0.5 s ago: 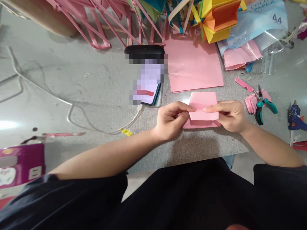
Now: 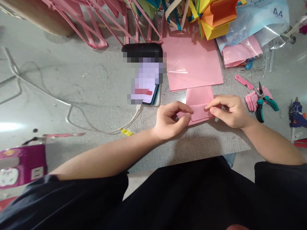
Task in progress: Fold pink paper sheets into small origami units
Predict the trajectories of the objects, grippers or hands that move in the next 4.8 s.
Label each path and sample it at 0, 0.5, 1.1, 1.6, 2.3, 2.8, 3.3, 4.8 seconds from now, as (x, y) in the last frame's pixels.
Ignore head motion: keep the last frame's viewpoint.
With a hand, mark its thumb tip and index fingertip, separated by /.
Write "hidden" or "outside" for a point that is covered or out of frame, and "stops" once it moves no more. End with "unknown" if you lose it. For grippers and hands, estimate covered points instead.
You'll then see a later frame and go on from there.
folded pink origami paper: (200, 107) (200, 106) (200, 112) (202, 117) (201, 106) (192, 107) (201, 110) (202, 119)
left hand: (189, 113)/(190, 115) (198, 112)/(196, 109) (196, 117)/(200, 118) (196, 117)/(199, 120) (193, 112)/(183, 103) (201, 137)/(195, 114) (191, 113)/(189, 114) (199, 119)/(198, 114)
right hand: (209, 109)/(204, 113) (202, 111)/(205, 93) (202, 115)/(205, 119) (203, 118)/(215, 122) (201, 112)/(202, 113) (199, 151)/(191, 112) (203, 121)/(207, 109) (210, 113)/(200, 112)

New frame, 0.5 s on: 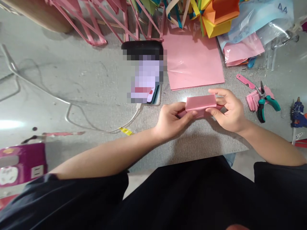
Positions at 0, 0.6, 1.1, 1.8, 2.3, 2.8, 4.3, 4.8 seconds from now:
folded pink origami paper: (201, 105) (201, 112) (203, 117) (202, 105) (192, 107) (202, 110) (202, 119) (202, 118)
left hand: (199, 111)/(196, 109) (197, 116)/(200, 117) (196, 117)/(200, 120) (194, 111)/(184, 102) (202, 137)/(195, 113) (191, 113)/(189, 113) (199, 118)/(199, 114) (198, 119)/(197, 119)
right hand: (203, 111)/(206, 93) (202, 114)/(206, 119) (204, 117)/(216, 122) (202, 112)/(203, 113) (199, 151)/(191, 112) (204, 121)/(208, 109) (210, 113)/(201, 112) (204, 117)/(207, 117)

